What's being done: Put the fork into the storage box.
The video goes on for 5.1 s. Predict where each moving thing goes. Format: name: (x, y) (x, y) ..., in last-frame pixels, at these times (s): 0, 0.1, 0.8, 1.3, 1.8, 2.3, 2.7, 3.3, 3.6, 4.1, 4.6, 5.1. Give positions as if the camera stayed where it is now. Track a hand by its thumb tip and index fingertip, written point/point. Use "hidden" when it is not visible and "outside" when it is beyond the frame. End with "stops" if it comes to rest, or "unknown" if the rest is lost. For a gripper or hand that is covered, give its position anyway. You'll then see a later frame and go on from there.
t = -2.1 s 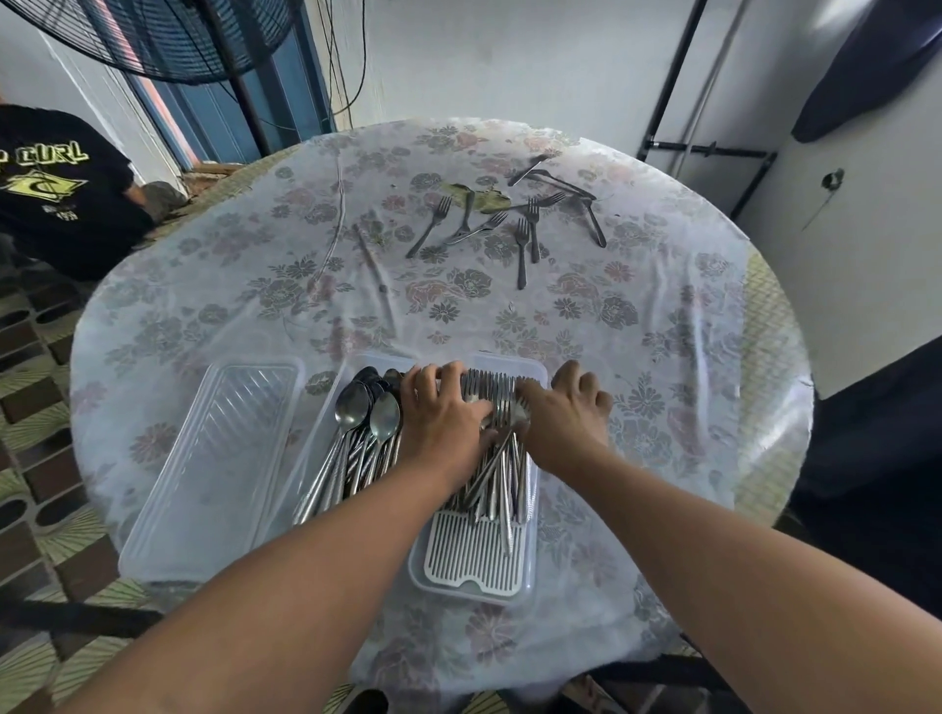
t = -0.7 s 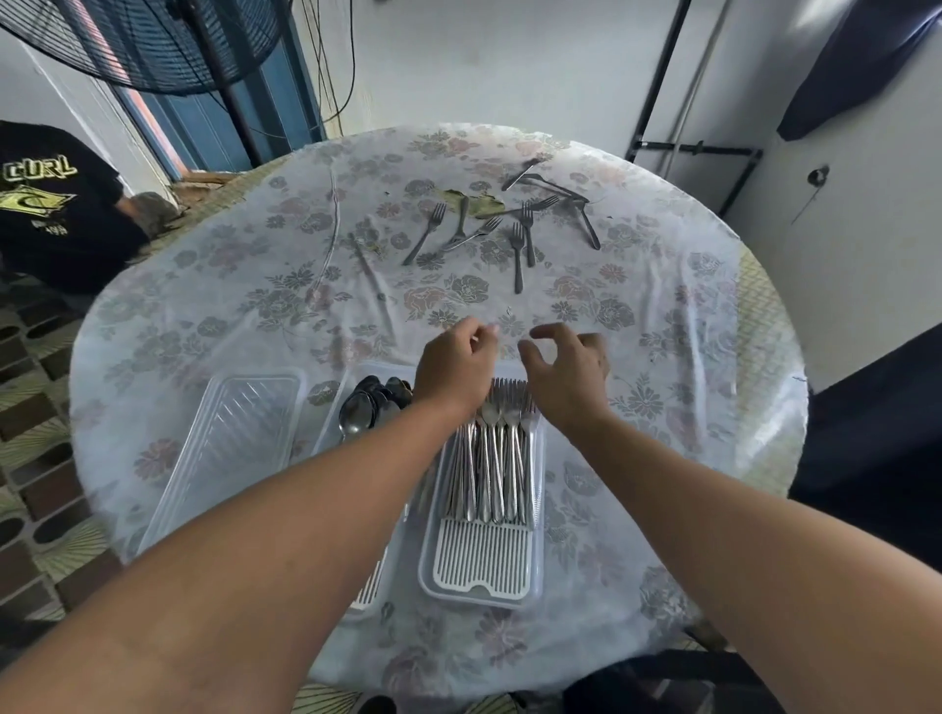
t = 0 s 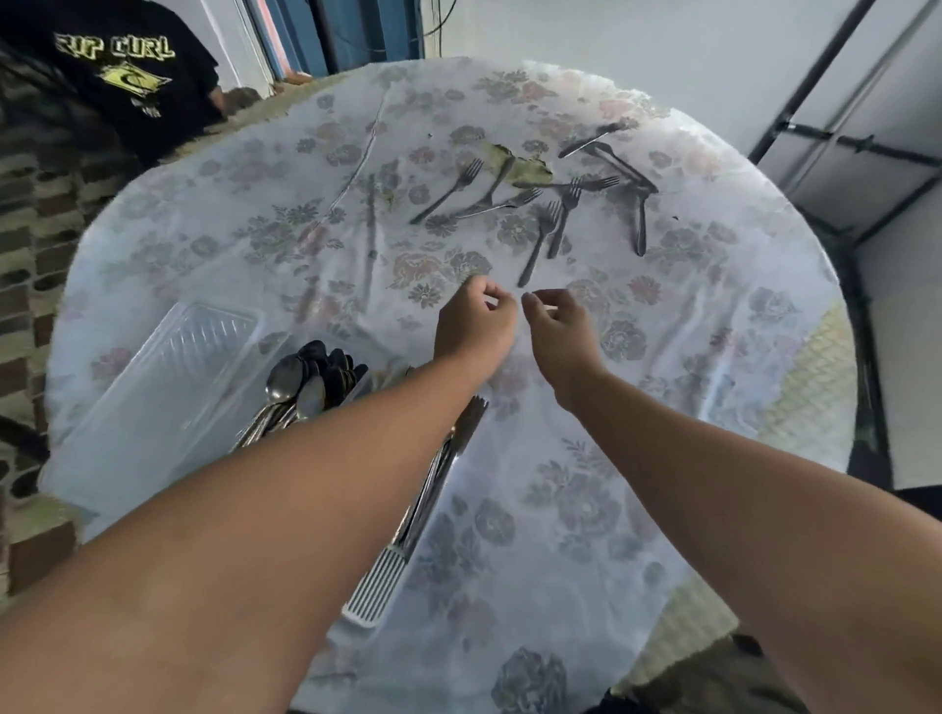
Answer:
metal fork: (642, 221) (642, 221) (642, 221) (616, 221) (617, 203) (567, 189) (567, 186) (565, 217) (561, 218) (560, 243) (512, 262) (478, 325)
metal fork: (564, 219) (564, 219) (564, 219) (573, 216) (560, 223) (545, 236) (512, 225) (520, 221) (507, 226) (503, 271) (462, 260) (437, 325)
metal fork: (539, 241) (539, 241) (539, 241) (539, 241) (567, 221) (550, 227) (516, 222) (523, 215) (510, 218) (503, 264) (457, 258) (426, 327)
metal fork: (568, 184) (568, 184) (568, 184) (568, 184) (568, 184) (579, 186) (561, 201) (565, 241) (572, 244) (560, 261) (518, 282) (493, 331)
metal fork: (496, 206) (496, 206) (496, 206) (496, 206) (496, 206) (496, 206) (496, 206) (493, 216) (500, 221) (496, 281) (451, 285) (431, 333)
left hand: (507, 293)/(506, 297) (526, 283)/(520, 284) (602, 223)/(599, 227) (564, 232)/(565, 232) (576, 239)/(554, 234) (536, 242)/(540, 248) (515, 244)/(496, 238) (510, 221)/(510, 222) (510, 234)/(503, 235) (492, 280)/(485, 276) (461, 264)/(455, 272) (433, 336)/(428, 352)
right hand: (530, 294)/(528, 300) (549, 286)/(546, 293) (636, 219)/(641, 213) (646, 236)/(643, 225) (639, 226)/(630, 222) (592, 195)/(583, 183) (589, 202)/(580, 192) (583, 216)/(584, 210) (582, 228)/(583, 232) (571, 247)/(573, 248) (510, 282)/(499, 282) (470, 351)/(455, 349)

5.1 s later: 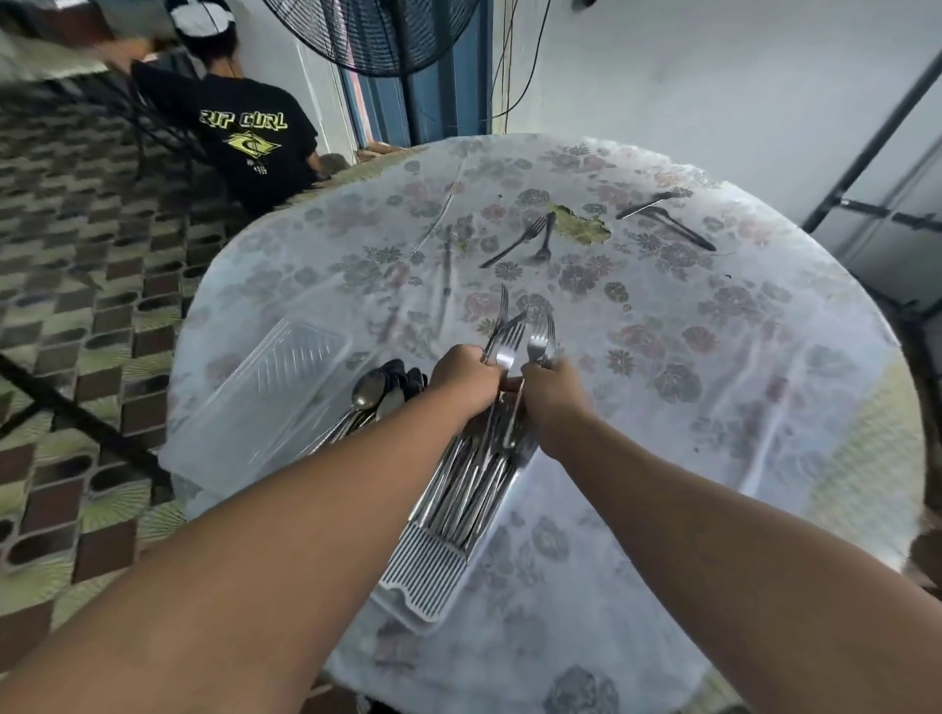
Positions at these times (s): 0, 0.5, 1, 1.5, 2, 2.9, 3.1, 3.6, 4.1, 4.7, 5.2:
metal fork: (539, 358) (505, 402) (509, 443) hidden hidden hidden hidden hidden hidden hidden hidden
metal fork: (502, 355) (474, 406) (478, 435) hidden hidden hidden hidden hidden hidden hidden hidden
metal fork: (496, 353) (467, 400) (471, 431) hidden hidden hidden hidden hidden hidden hidden hidden
metal fork: (551, 365) (495, 415) (493, 453) hidden hidden hidden hidden hidden hidden hidden hidden
metal fork: (497, 361) (473, 391) (484, 418) (460, 401) (477, 428) hidden hidden hidden hidden hidden hidden
left hand: (500, 363)/(493, 378) (469, 424)/(462, 425) (474, 438)/(461, 437) (450, 415)/(450, 420) (451, 430)/(444, 455) (458, 485)/(453, 475) (470, 484)/(474, 452) (486, 479)/(501, 422) (480, 443)/(495, 404) (484, 439)/(490, 407) (476, 453)/(494, 411)
right hand: (532, 379)/(518, 376) (490, 430)/(483, 436) (501, 464)/(493, 478) (475, 477)/(520, 433) (490, 422)/(476, 433) (502, 449)/(510, 446) (498, 451)/(520, 436) (499, 473)/(512, 457) (498, 455)/(536, 422) (486, 440)/(507, 404) (477, 458)/(501, 420)

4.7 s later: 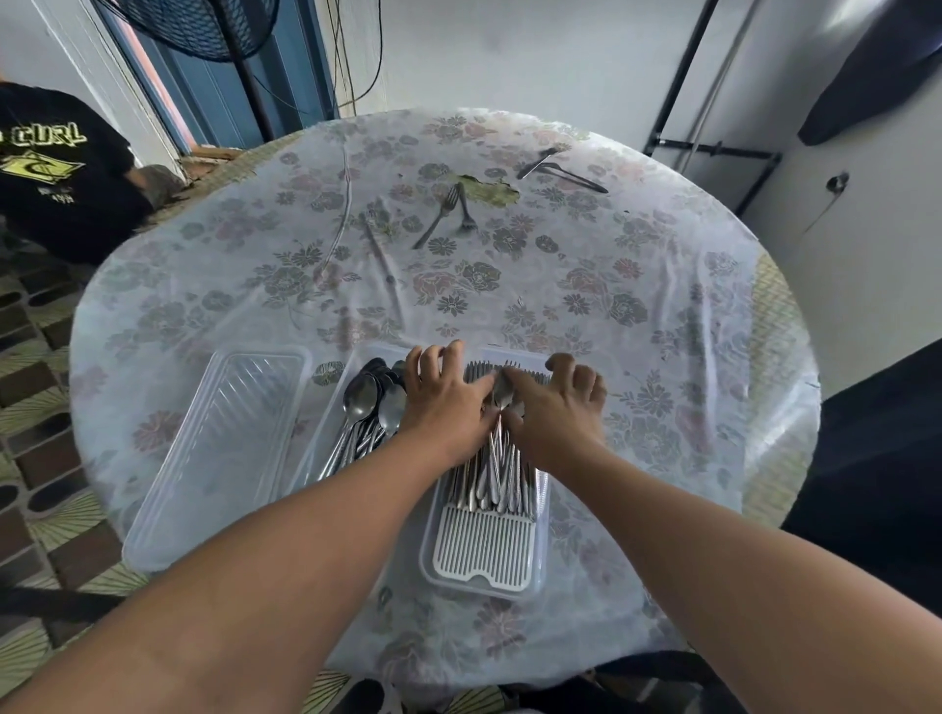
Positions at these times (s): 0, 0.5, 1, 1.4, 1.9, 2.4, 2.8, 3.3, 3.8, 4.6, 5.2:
metal fork: (573, 177) (573, 177) (573, 177) (573, 177) (573, 177) (573, 177) (572, 175) (533, 162) (521, 186) (515, 218) (515, 224)
metal fork: (539, 160) (539, 160) (539, 160) (539, 160) (539, 160) (539, 160) (539, 160) (544, 160) (519, 195) (514, 241) (514, 247)
metal fork: (465, 208) (465, 208) (465, 208) (465, 208) (465, 208) (465, 208) (465, 208) (465, 208) (469, 205) (431, 221) (439, 231)
left hand: (504, 402)/(494, 373) (499, 419)/(497, 376) (529, 304)/(519, 307) (523, 264)/(521, 271) (568, 218)/(566, 223) (591, 188)/(590, 193) (561, 178)/(557, 182) (522, 193)/(517, 196) (481, 212)/(464, 211) (451, 224)/(428, 222) (443, 234)/(440, 240)
right hand: (504, 404)/(509, 365) (499, 424)/(506, 382) (534, 309)/(534, 297) (550, 271)/(545, 266) (582, 222)/(575, 221) (600, 181)/(596, 177) (585, 189)/(581, 177) (552, 171)/(538, 165) (536, 191)/(530, 186) (517, 219)/(508, 225) (517, 223)/(510, 229)

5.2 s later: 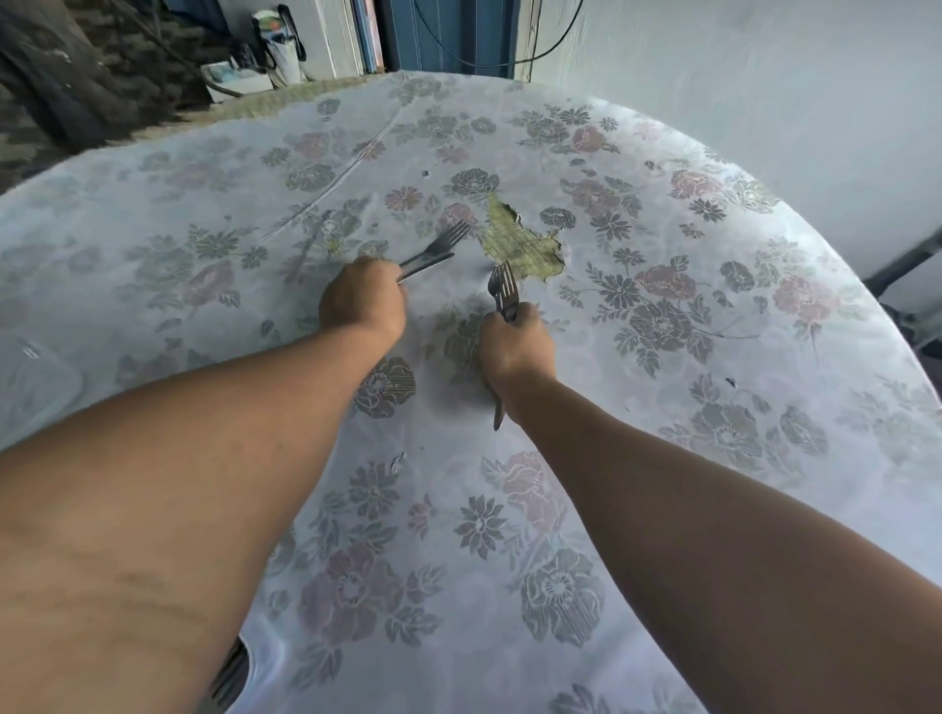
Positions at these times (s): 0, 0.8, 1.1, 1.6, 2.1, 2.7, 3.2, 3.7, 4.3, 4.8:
metal fork: (506, 317) (490, 320) (491, 375) (424, 487) (251, 569) outside outside outside hidden hidden
metal fork: (500, 346) (501, 350) (480, 392) (407, 496) (272, 529) (177, 689) (150, 673) (162, 681) hidden hidden
metal fork: (408, 264) (392, 297) (368, 335) (258, 461) (188, 512) (52, 683) (49, 694) hidden hidden hidden
metal fork: (402, 275) (384, 301) (350, 335) (172, 442) (98, 506) outside outside outside (46, 663) (165, 684)
left hand: (394, 285)/(391, 290) (397, 323)/(384, 332) (344, 360)/(355, 378) (161, 494)/(163, 538) (46, 560)/(74, 580) outside outside outside outside outside/(18, 694)
right hand: (499, 320)/(496, 319) (487, 333)/(486, 331) (471, 394)/(462, 385) (373, 496)/(365, 501) (201, 518)/(185, 564) outside outside outside/(147, 694) (58, 642)/(142, 640) outside/(251, 671)

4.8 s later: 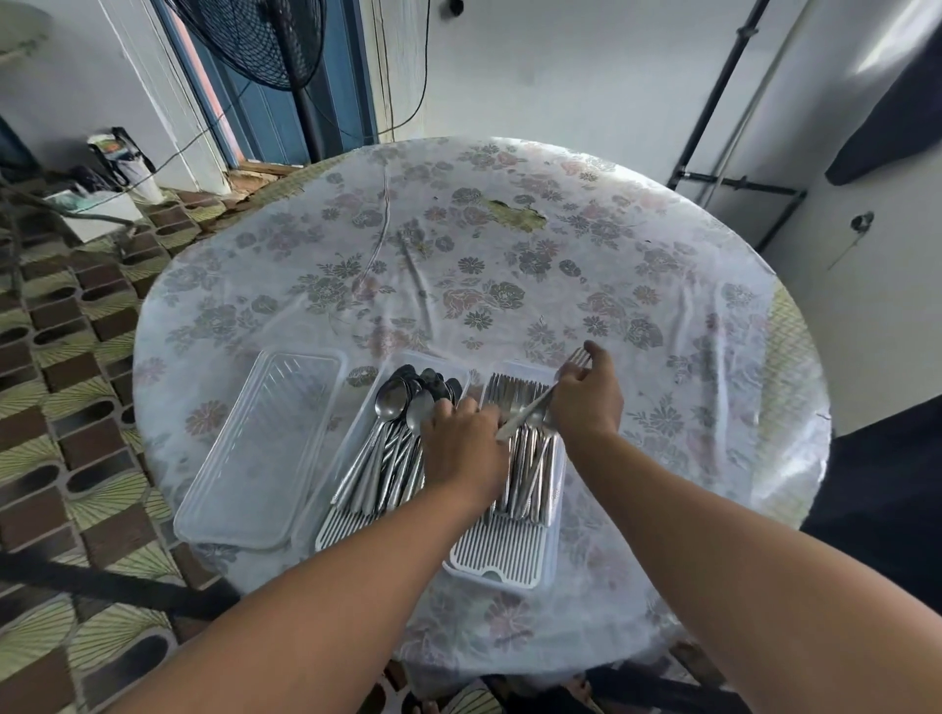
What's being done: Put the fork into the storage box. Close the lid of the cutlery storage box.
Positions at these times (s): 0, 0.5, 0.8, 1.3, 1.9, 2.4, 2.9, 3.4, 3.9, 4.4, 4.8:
metal fork: (543, 397) (524, 433) hidden hidden hidden hidden hidden hidden hidden hidden hidden
left hand: (500, 432)/(499, 414) (518, 463)/(512, 456) (540, 470)/(524, 450) (499, 430)/(517, 390) (520, 445)/(521, 409) (522, 437)/(513, 414) (532, 421)/(521, 415) (522, 414)/(508, 391) (456, 348)/(455, 337) (288, 403)/(275, 377) (219, 414)/(221, 421)
right hand: (577, 367)/(591, 343) (542, 403)/(541, 386) (536, 411)/(549, 396) (522, 421)/(528, 403) (540, 414)/(571, 393) (535, 405)/(548, 369) (534, 416)/(556, 388) (545, 410)/(560, 371) (471, 354)/(481, 339) (330, 397)/(335, 393) (272, 406)/(294, 402)

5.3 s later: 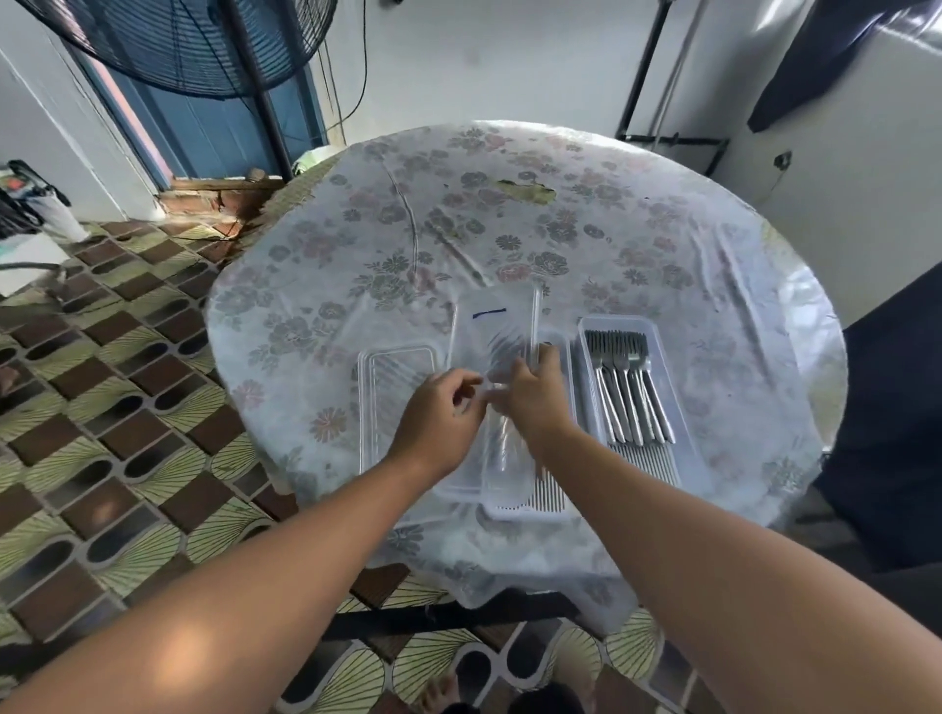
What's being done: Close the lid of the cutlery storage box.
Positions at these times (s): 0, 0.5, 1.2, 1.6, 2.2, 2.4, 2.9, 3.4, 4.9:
clear plastic lid with blue mark: (487, 392) (533, 424) (537, 415) (537, 424) stops
clear plastic lid: (400, 430) (400, 430) (400, 430) (400, 430) (400, 430) (400, 430) (400, 430) (410, 439) (654, 394)
left hand: (485, 393)/(482, 381) (510, 415)/(482, 405) (557, 457)/(521, 358) (558, 466)/(523, 362) (558, 465)/(517, 351) (545, 454)/(518, 357) (544, 449)/(521, 361) (371, 439)/(337, 426) (637, 394)/(592, 357)
right hand: (517, 367)/(518, 357) (552, 404)/(582, 381) (551, 386)/(570, 360) (542, 390)/(566, 361) (524, 351)/(538, 323) (532, 388)/(549, 363) (536, 447)/(566, 414) (524, 396)/(533, 381) (652, 351)/(676, 334)

